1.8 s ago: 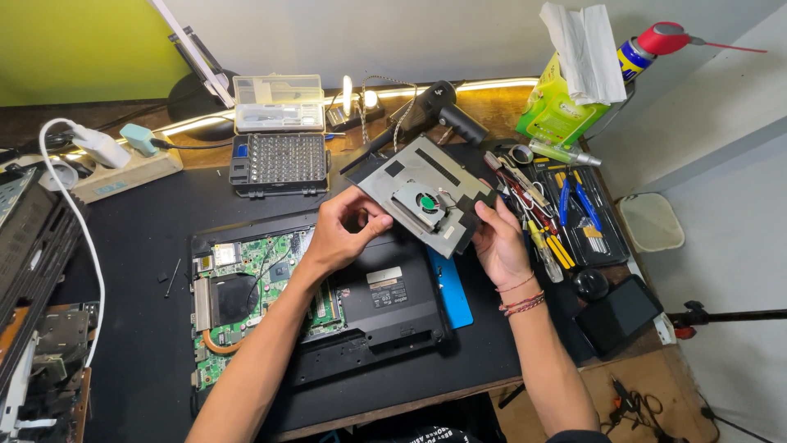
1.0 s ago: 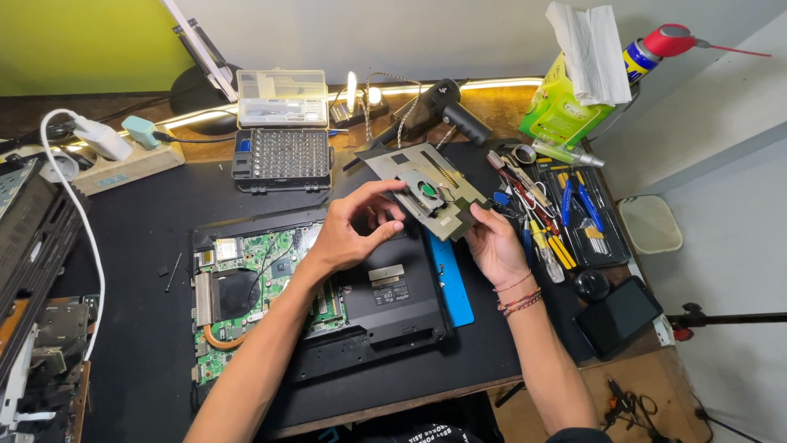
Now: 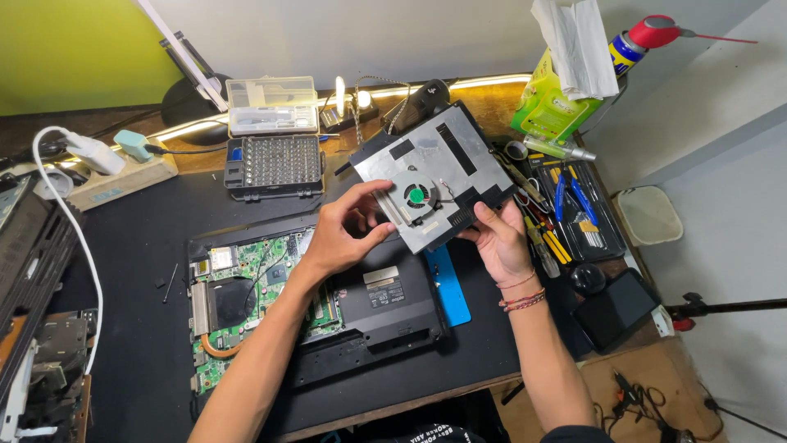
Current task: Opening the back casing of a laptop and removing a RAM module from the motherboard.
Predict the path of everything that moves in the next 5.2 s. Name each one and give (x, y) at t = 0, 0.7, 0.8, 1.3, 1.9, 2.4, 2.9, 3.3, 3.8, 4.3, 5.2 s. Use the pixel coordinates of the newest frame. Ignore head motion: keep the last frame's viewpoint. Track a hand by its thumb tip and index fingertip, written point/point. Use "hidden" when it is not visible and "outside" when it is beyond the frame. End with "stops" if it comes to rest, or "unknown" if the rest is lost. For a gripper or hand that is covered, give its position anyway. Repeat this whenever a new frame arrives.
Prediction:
laptop back cover with cooling fan: (430, 176) (573, 197) (577, 205) (586, 215) (583, 209) (581, 210) (589, 210) stops
left hand: (393, 227)/(388, 182) (397, 229)/(400, 190) (396, 229)/(401, 190) (395, 230)/(401, 192) (394, 231)/(400, 195) (388, 235)/(399, 197) (369, 207)/(364, 167) (262, 213)/(251, 173) (223, 221)/(219, 195) (213, 221)/(206, 199) (207, 219)/(207, 205)
right hand: (478, 203)/(482, 181) (634, 225)/(674, 227) (639, 229)/(685, 232) (646, 230)/(704, 247) (597, 223)/(604, 225) (592, 215)/(614, 214) (496, 206)/(502, 185) (380, 235)/(371, 219) (326, 293)/(298, 230) stops

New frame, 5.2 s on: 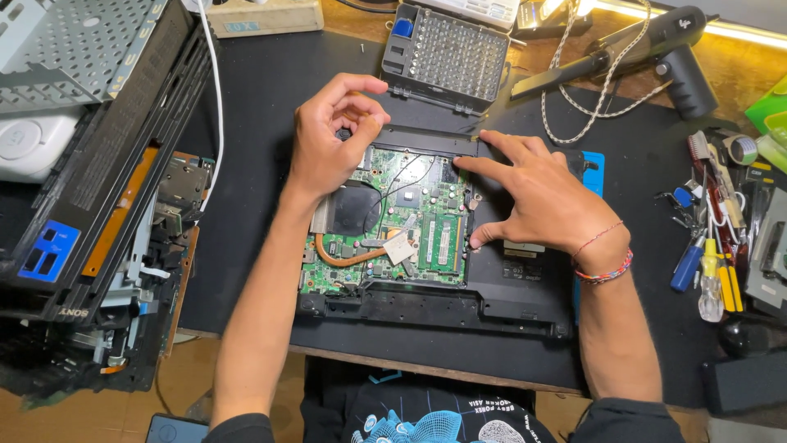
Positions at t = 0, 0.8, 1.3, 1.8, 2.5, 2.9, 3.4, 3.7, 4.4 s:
left hand: (379, 114)/(384, 94) (375, 116)/(382, 96) (378, 117)/(383, 98) (378, 118)/(382, 96) (386, 136)/(393, 103) (430, 257)/(440, 226) (434, 263)/(435, 222) (431, 262)/(435, 208) (430, 254)/(434, 196)
right hand: (468, 248)/(457, 162) (467, 246)/(458, 172) (468, 246)/(457, 172) (468, 246)/(458, 172) (467, 256)/(461, 176) (470, 254)/(462, 178) (471, 250)/(461, 181) (468, 247)/(445, 216) (458, 241)/(451, 216)

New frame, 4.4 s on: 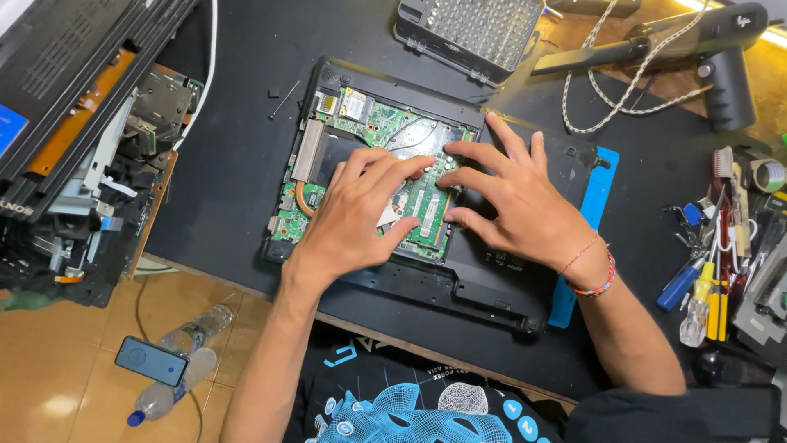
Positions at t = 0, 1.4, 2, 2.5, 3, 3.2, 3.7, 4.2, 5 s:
left hand: (415, 223)/(429, 161) (401, 241)/(412, 240) (394, 242)/(410, 250) (396, 242)/(407, 253) (395, 245)/(406, 254) (393, 247)/(404, 255) (396, 247)/(404, 255) (395, 248)/(405, 255) (421, 228)/(417, 171)
right hand: (446, 214)/(444, 187) (445, 172)/(451, 172) (436, 181)/(450, 172) (431, 177)/(450, 171) (434, 181)/(438, 181) (463, 169)/(442, 185) (469, 164)/(442, 185) (466, 164)/(445, 185) (476, 155)/(461, 175)

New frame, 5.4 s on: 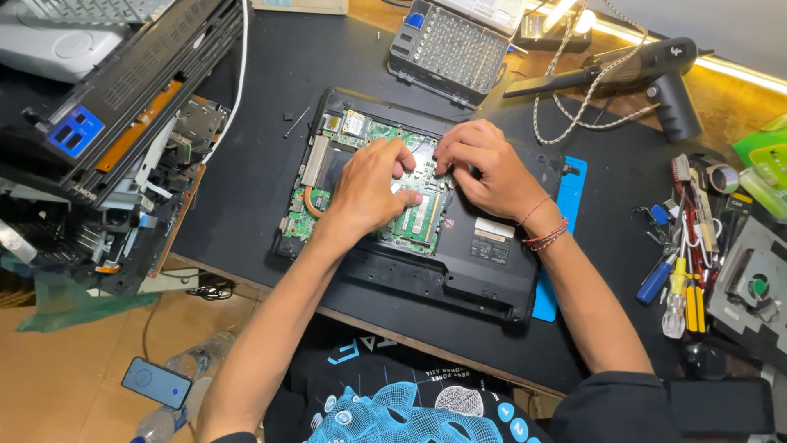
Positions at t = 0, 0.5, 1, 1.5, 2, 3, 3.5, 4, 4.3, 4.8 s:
left hand: (417, 203)/(409, 171) (404, 206)/(401, 177) (402, 208)/(403, 177) (392, 241)/(399, 188) (391, 241)/(396, 191) (403, 231)/(404, 187) (405, 233)/(409, 191) (399, 240)/(412, 188) stops

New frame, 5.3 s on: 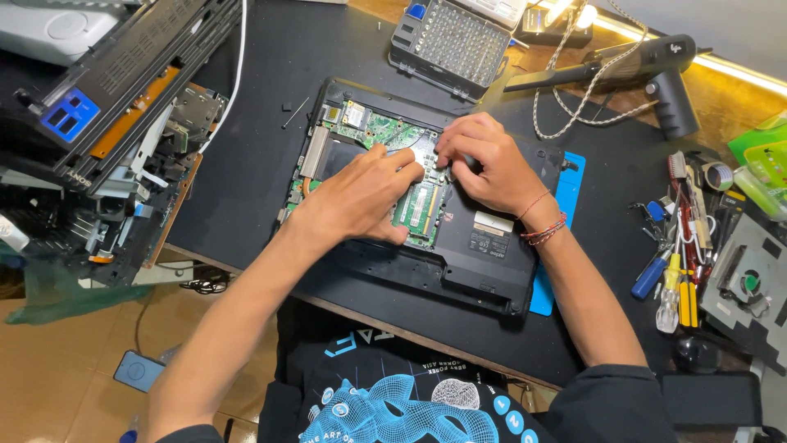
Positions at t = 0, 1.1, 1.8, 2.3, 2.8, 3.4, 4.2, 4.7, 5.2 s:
green RAM module: (419, 207) (450, 150) (583, 153) (637, 224) (637, 227) (619, 196) (464, 118) (492, 163) (483, 174)
red toothbrush: (689, 218) (689, 218) (689, 218) (680, 164) (668, 165) (699, 161) (535, 152) (568, 161) (571, 165)
left hand: (399, 232)/(407, 182) (424, 165)/(442, 110) (553, 137)/(549, 120) (614, 209)/(610, 203) (616, 208)/(610, 205) (588, 182)/(583, 181) (440, 99)/(435, 91) (463, 162)/(470, 139) (454, 208)/(466, 150)
right hand: (452, 155)/(444, 167) (470, 137)/(469, 146) (660, 139)/(619, 156) (680, 179)/(692, 158) (680, 179)/(682, 169) (729, 163)/(715, 159) (530, 113)/(513, 87) (502, 191)/(513, 147) (503, 199)/(511, 154)

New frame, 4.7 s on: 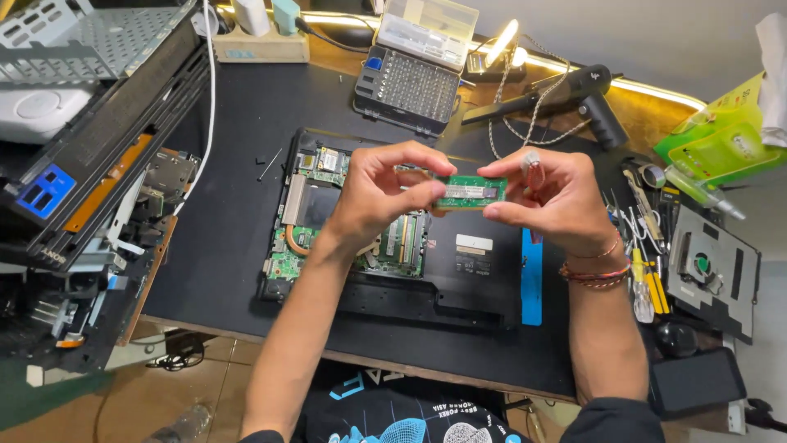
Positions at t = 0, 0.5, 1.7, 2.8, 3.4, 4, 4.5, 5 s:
green RAM module: (470, 192) (463, 203) (457, 194) (431, 165) (422, 163) (445, 185) stops
red toothbrush: (532, 182) (535, 185) (528, 184) (478, 214) (498, 186) (497, 182) stops
left hand: (445, 194)/(447, 174) (443, 236)/(446, 183) (435, 211)/(437, 181) (421, 176)/(412, 186) (414, 169)/(410, 178) (428, 186)/(433, 179) stops
right hand: (482, 216)/(484, 176) (483, 223)/(483, 182) (476, 204)/(475, 176) (468, 193)/(452, 190) (492, 149)/(486, 149) (470, 170)/(465, 174) (467, 173)/(467, 180) (468, 169)/(468, 181)

